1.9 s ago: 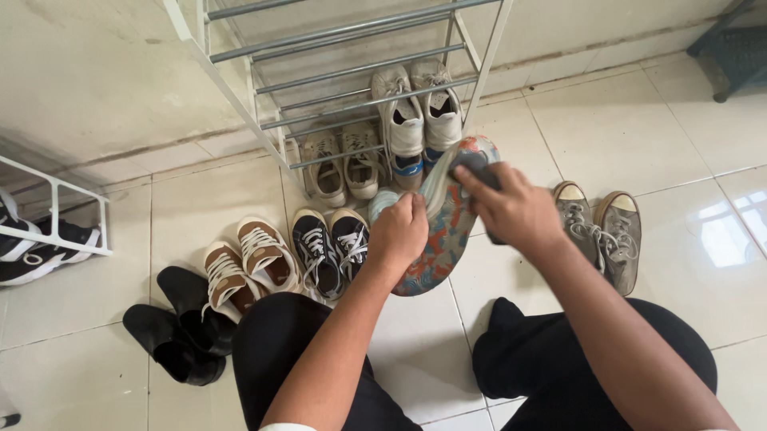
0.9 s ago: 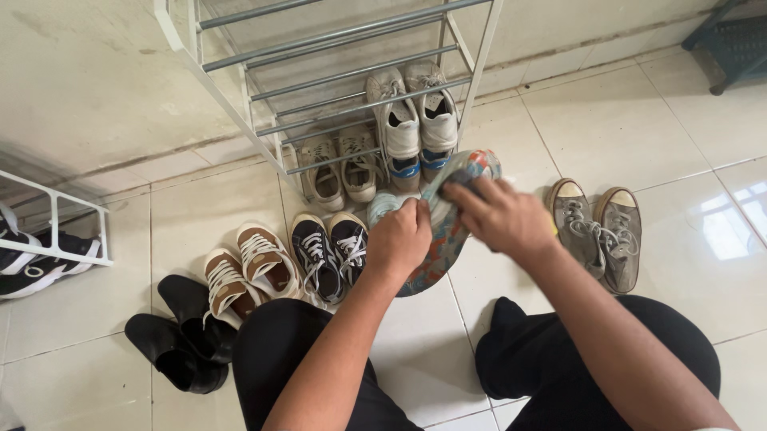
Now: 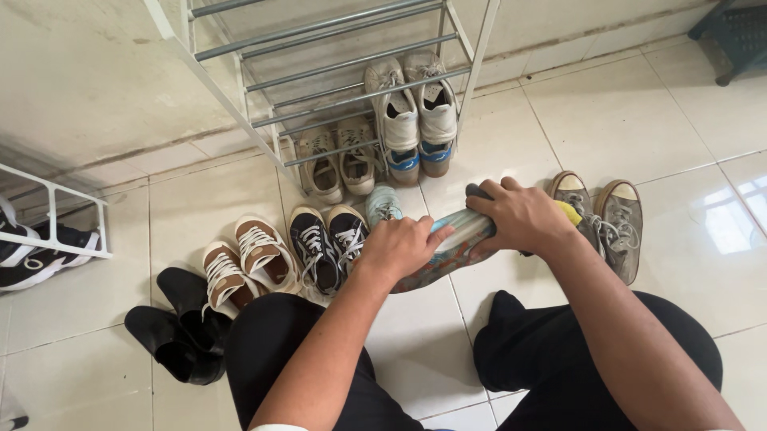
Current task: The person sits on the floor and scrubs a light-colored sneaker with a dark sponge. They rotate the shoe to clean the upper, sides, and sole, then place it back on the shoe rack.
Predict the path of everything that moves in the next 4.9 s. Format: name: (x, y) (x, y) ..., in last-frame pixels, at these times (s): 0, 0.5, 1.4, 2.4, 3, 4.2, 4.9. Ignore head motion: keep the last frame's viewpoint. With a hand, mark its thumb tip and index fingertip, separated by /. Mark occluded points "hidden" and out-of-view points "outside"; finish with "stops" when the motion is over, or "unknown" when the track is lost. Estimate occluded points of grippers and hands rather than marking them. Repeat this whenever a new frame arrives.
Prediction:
light blue sneaker with orange and blue sole: (448, 245) (452, 244) (461, 169) (450, 145) (448, 148) (442, 150) (448, 151)
dark gray and yellow sponge cloth: (489, 201) (543, 255) (500, 165) (425, 200) (466, 176) (436, 207) (455, 175)
left hand: (451, 227)/(425, 232) (446, 262)/(414, 212) (411, 173)/(395, 188) (385, 165)/(386, 179) (379, 167)/(387, 181) (372, 170)/(380, 179) (387, 172)/(393, 182)
right hand: (474, 259)/(469, 200) (479, 254)/(490, 216) (507, 164)/(519, 122) (433, 218)/(417, 190) (468, 183)/(468, 148) (438, 217)/(443, 178) (455, 198)/(457, 158)

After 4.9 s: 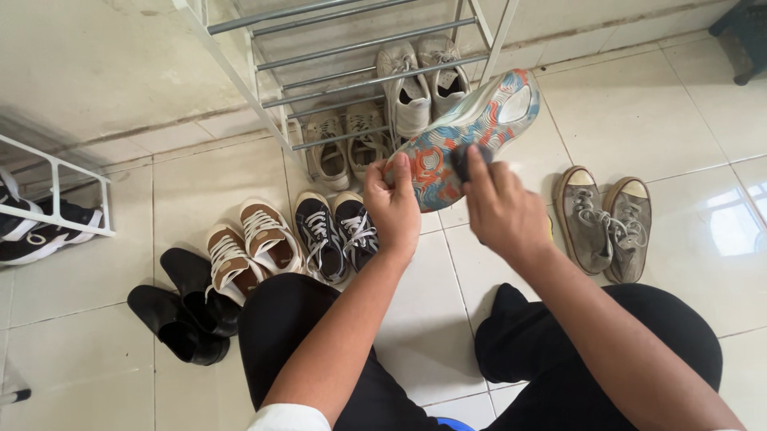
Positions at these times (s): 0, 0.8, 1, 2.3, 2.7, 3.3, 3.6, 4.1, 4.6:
light blue sneaker with orange and blue sole: (464, 140) (464, 158) (476, 158) (481, 158) (479, 155) (475, 164) (483, 164) (459, 166) (475, 168)
dark gray and yellow sponge cloth: (470, 165) (481, 179) (434, 185) (455, 181) (467, 169) (479, 200) (449, 187) (496, 168) (439, 198)
left hand: (401, 159)/(405, 171) (401, 161)/(410, 175) (408, 163)/(416, 175) (442, 170)/(432, 168) (425, 160)/(426, 168) (426, 165)/(424, 171) (430, 169)/(430, 175) (400, 156)/(406, 166) (416, 164)/(420, 175)
right hand: (468, 188)/(473, 148) (476, 176)/(480, 137) (437, 206)/(437, 163) (456, 195)/(455, 156) (483, 173)/(471, 145) (474, 174)/(469, 149) (452, 187)/(445, 161) (498, 157)/(497, 134) (429, 203)/(425, 170)

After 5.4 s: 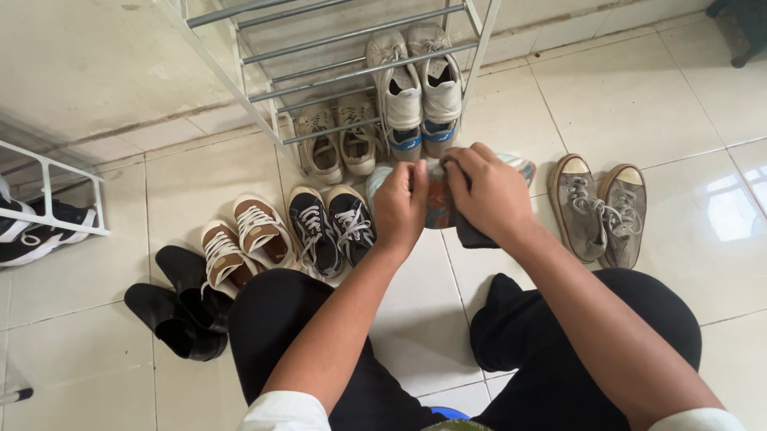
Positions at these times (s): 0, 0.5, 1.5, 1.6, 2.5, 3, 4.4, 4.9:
light blue sneaker with orange and blue sole: (446, 194) (447, 191) (484, 160) (477, 159) (462, 138) (456, 138) (460, 143) (455, 166)
dark gray and yellow sponge cloth: (470, 221) (486, 216) (463, 188) (468, 188) (455, 160) (426, 189) (439, 180) (489, 173)
left hand: (425, 164)/(422, 175) (425, 160)/(419, 174) (444, 169)/(434, 169) (439, 166)/(430, 167) (387, 143)/(395, 158) (376, 149)/(391, 162) (384, 149)/(395, 173) (394, 151)/(402, 173)
right hand: (450, 166)/(445, 158) (466, 166)/(461, 157) (456, 179)/(445, 156) (465, 175)/(455, 152) (459, 188)/(449, 163) (431, 214)/(421, 192) (433, 201)/(432, 178) (478, 161)/(479, 136)

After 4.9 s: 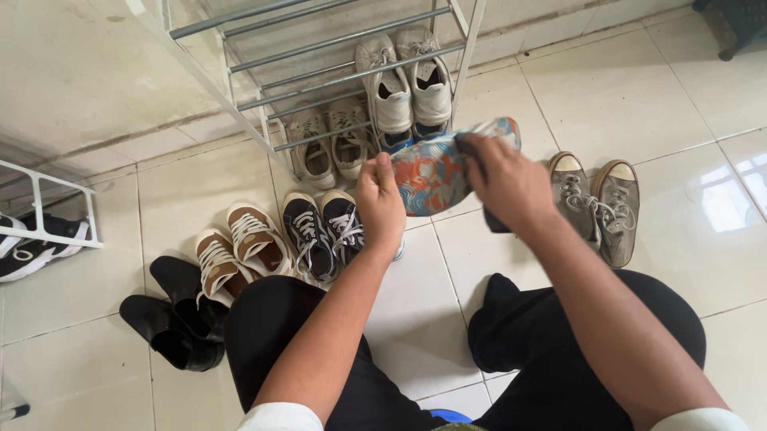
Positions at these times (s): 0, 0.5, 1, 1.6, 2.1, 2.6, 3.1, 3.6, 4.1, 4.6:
light blue sneaker with orange and blue sole: (446, 168) (441, 208) (444, 174) (431, 195) (432, 199) (426, 199) (443, 205) (433, 201) (424, 195) (406, 201)
dark gray and yellow sponge cloth: (479, 174) (471, 194) (493, 229) (471, 142) (467, 158) (448, 165) (498, 173) (478, 160) (436, 159) (487, 213)
left hand: (385, 155)/(394, 177) (423, 172)/(434, 181) (425, 179)/(409, 155) (408, 162)/(409, 166) (413, 164)/(411, 171) (406, 158)/(405, 167) (429, 172)/(425, 177) (419, 165)/(414, 173) (423, 182)/(409, 187) (371, 176)/(380, 182)
right hand: (468, 162)/(468, 138) (440, 237)/(450, 176) (452, 170)/(463, 162) (464, 156)/(463, 129) (457, 166)/(455, 145) (444, 189)/(434, 165) (490, 137)/(490, 115) (476, 143)/(480, 115) (442, 178)/(428, 156) (457, 177)/(454, 154)

